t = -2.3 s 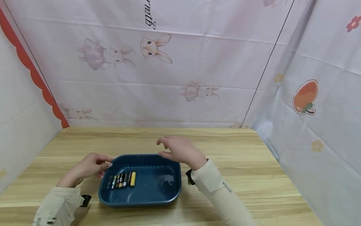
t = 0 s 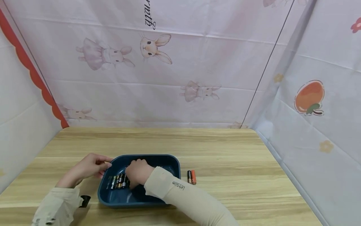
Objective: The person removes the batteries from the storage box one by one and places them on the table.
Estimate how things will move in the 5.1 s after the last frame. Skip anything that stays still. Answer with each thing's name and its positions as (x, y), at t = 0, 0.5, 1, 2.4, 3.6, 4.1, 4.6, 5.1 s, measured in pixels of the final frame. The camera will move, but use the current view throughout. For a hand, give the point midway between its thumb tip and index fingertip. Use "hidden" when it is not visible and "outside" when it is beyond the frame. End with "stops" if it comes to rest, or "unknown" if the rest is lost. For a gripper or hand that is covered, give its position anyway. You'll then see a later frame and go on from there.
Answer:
yellow battery: hidden hidden hidden (140, 172) (181, 156) (197, 161) (199, 174) (198, 176)
right hand: (128, 182) (128, 182) (129, 182) (138, 175) (178, 158) (193, 163) (196, 176) (195, 177)

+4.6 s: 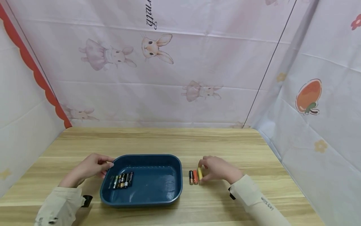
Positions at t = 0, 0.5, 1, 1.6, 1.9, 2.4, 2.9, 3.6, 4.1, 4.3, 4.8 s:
right hand: (197, 175) (196, 176) (195, 177) (195, 177) (195, 177) (196, 173) (184, 161) (164, 156) (150, 154) (146, 154) (132, 158)

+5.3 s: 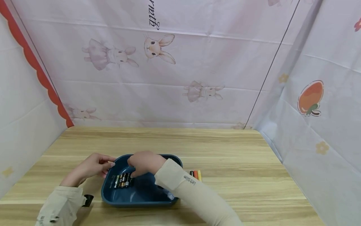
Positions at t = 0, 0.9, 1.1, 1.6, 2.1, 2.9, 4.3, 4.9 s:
black battery: (131, 181) (131, 181) (131, 181) (129, 178) (131, 176) (136, 168) (163, 154) (182, 153)
right hand: (129, 173) (128, 178) (130, 179) (129, 179) (130, 178) (134, 171) (160, 156) (179, 155)

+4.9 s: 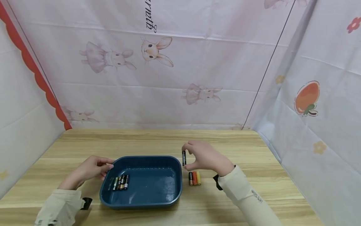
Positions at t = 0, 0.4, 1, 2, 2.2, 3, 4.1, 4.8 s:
black battery: (184, 158) (197, 161) (202, 176) stops
right hand: (181, 160) (195, 162) (200, 177) (199, 177) (199, 178) (185, 162) (121, 175) (118, 185)

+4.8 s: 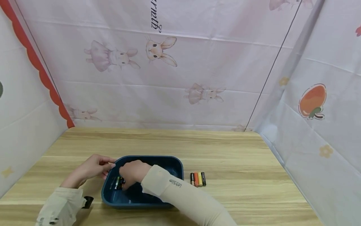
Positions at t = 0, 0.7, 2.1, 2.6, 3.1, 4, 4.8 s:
black and silver battery: (127, 182) (126, 183) hidden (155, 166) (167, 161) (193, 161) (208, 167)
right hand: (121, 184) (125, 185) (141, 179) (151, 172) (164, 165) (189, 163) (204, 170)

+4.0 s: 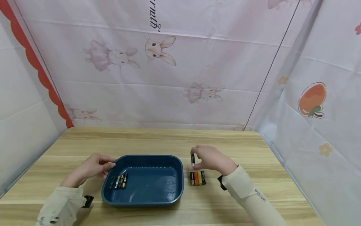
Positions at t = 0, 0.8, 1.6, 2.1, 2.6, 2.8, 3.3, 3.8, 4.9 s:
black and silver battery: (193, 160) (207, 166) (207, 176) (205, 175) (206, 176) stops
right hand: (189, 162) (204, 169) (203, 177) (201, 176) (202, 178) (203, 179) stops

